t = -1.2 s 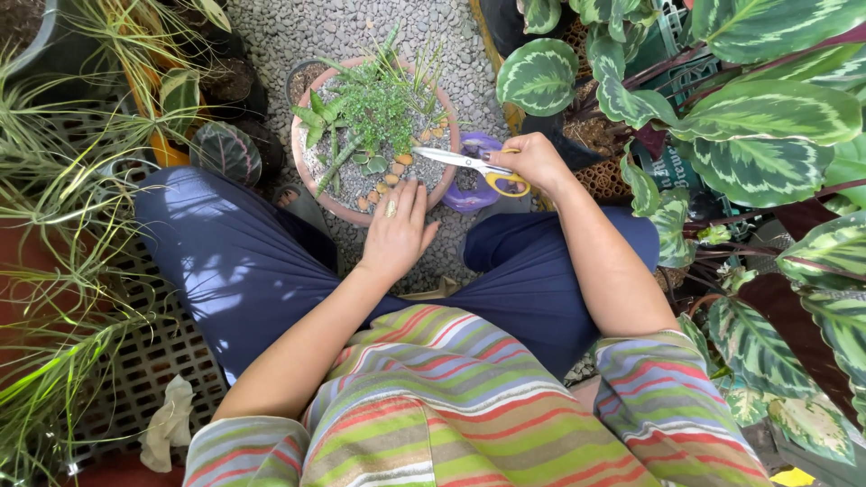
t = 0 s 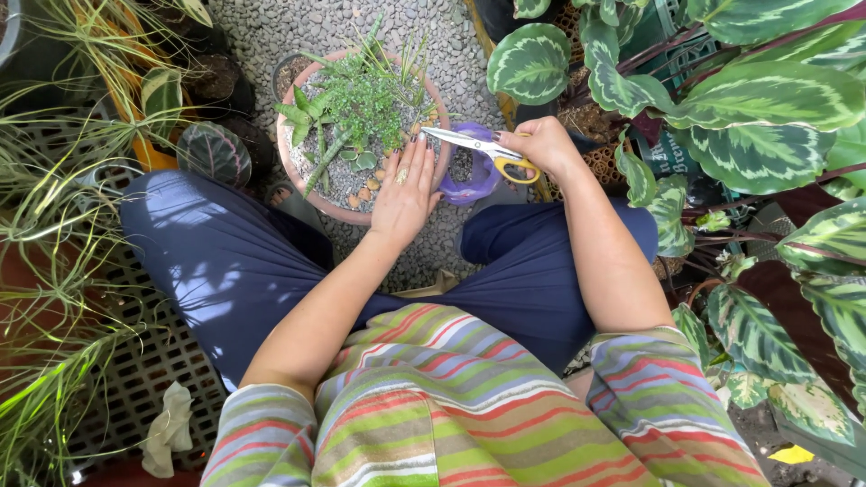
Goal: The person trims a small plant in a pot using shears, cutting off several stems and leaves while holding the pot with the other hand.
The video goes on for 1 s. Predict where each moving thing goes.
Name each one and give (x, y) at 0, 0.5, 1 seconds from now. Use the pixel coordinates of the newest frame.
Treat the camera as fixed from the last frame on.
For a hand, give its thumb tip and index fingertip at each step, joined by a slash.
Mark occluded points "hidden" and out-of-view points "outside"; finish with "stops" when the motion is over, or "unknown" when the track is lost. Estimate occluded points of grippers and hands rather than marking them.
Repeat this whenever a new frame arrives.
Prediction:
left hand: (440, 194)/(431, 149) (417, 222)/(418, 179) (410, 209)/(418, 178)
right hand: (495, 137)/(505, 148) (486, 138)/(497, 151) (481, 147)/(493, 158)

